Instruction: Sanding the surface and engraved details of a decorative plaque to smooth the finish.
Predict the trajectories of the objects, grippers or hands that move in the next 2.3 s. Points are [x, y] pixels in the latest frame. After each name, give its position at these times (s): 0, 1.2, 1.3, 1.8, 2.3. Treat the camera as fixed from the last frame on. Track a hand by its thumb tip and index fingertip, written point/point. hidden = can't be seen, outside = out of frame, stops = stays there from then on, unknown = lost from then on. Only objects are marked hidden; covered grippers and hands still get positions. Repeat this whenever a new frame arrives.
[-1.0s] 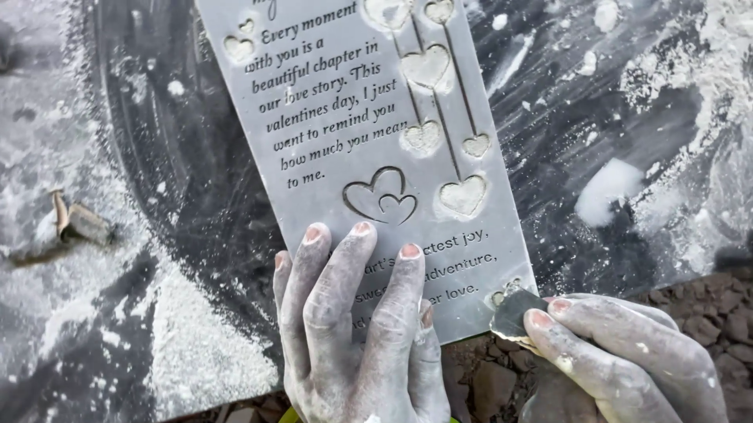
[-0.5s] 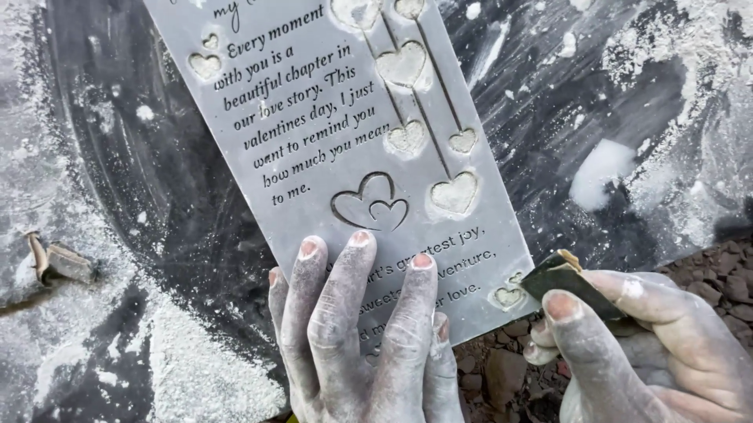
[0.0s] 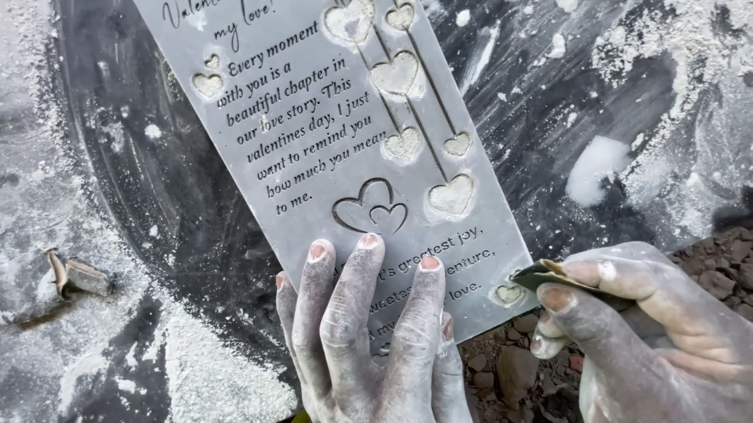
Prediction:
folded dark sandpaper piece: [553, 280] [514, 285] [513, 291] [504, 276] [509, 263]
left hand: [445, 311]/[443, 269] [451, 323]/[442, 276] [451, 319]/[444, 275] [457, 332]/[448, 277] [457, 337]/[448, 275]
right hand: [558, 289]/[577, 276] [549, 291]/[516, 254] [589, 291]/[503, 265] [541, 246]/[496, 294] [540, 261]/[503, 259]

